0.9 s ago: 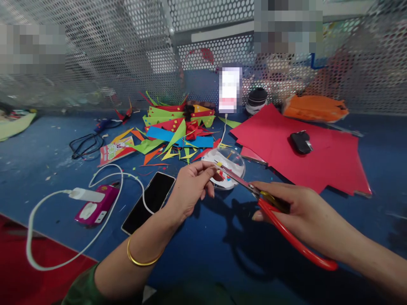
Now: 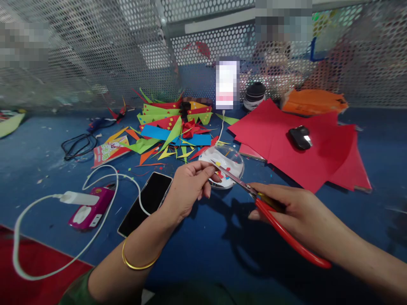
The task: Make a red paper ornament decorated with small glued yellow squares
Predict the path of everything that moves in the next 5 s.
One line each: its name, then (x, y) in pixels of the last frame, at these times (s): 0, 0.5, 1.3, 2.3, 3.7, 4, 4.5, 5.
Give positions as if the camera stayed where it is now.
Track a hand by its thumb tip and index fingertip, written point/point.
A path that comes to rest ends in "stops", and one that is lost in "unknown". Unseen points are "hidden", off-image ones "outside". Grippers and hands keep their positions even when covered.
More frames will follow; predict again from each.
right hand: (247, 209)/(245, 203) (248, 214)/(244, 205) (251, 216)/(248, 196) (250, 216)/(253, 214) (249, 218)/(245, 190) (248, 217)/(244, 201) (250, 216)/(246, 206) (249, 215)/(244, 199)

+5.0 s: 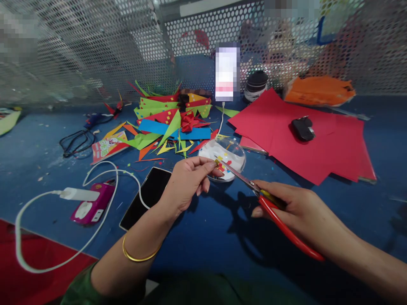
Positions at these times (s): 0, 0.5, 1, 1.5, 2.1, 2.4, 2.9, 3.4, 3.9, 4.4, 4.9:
right hand: (250, 207)/(244, 193) (248, 207)/(244, 194) (249, 210)/(247, 189) (249, 209)/(244, 198) (247, 210)/(246, 197) (248, 211)/(244, 194) (248, 208)/(246, 199) (248, 207)/(247, 199) (250, 208)/(248, 187) (248, 211)/(244, 194) (249, 211)/(247, 201)

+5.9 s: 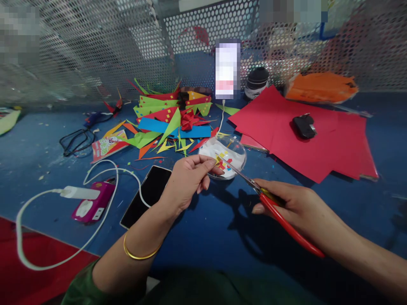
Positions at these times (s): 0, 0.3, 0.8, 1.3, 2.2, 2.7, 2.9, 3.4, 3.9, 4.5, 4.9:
right hand: (249, 204)/(254, 204) (249, 205)/(251, 196) (249, 213)/(248, 185) (249, 213)/(248, 191) (249, 207)/(247, 201) (249, 205)/(255, 205) (249, 205)/(253, 204) (249, 209)/(247, 185) (247, 211)/(246, 194) (249, 208)/(250, 203) (249, 204)/(253, 201)

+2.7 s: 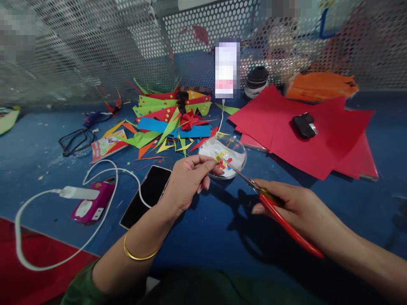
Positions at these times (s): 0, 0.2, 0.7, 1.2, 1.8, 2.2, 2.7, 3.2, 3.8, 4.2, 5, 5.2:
right hand: (248, 205)/(254, 205) (249, 205)/(252, 203) (249, 209)/(246, 184) (247, 211)/(245, 193) (248, 208)/(249, 203) (249, 204)/(252, 201) (249, 204)/(252, 198) (246, 214)/(249, 199) (246, 208)/(249, 203) (248, 206)/(252, 204) (250, 210)/(248, 188) (248, 212)/(250, 197)

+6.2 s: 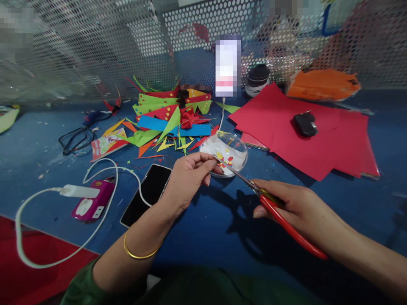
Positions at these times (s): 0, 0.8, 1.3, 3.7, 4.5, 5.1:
cut red paper sheet: (308, 138) (308, 138) (308, 138) (321, 125) (269, 269) outside
left hand: (217, 160)/(218, 162) (180, 136)/(184, 135) (175, 148)/(180, 142) (262, 152)/(258, 170) (241, 261)/(236, 261) (230, 283)/(225, 293)
right hand: (249, 207)/(249, 201) (260, 188)/(265, 158) (294, 212)/(296, 194) (336, 118)/(348, 89) (328, 290)/(302, 249) (345, 277)/(339, 276)

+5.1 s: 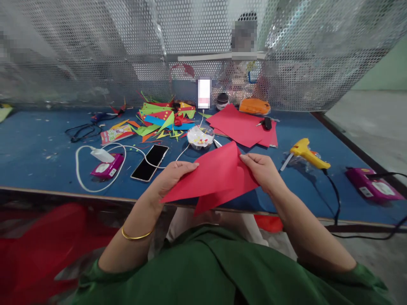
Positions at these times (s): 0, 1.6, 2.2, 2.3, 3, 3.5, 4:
cut red paper sheet: (218, 176) (224, 163) (234, 170) (234, 170) (206, 136) (198, 151) (204, 165)
left hand: (198, 164)/(197, 173) (213, 172)/(200, 171) (196, 154)/(203, 146) (198, 153)/(201, 145) unknown
right hand: (237, 155)/(244, 168) (246, 149)/(249, 137) (256, 165)/(258, 160) (257, 164)/(258, 160) (201, 152)/(201, 148) (244, 155)/(250, 147) (242, 167)/(246, 159)

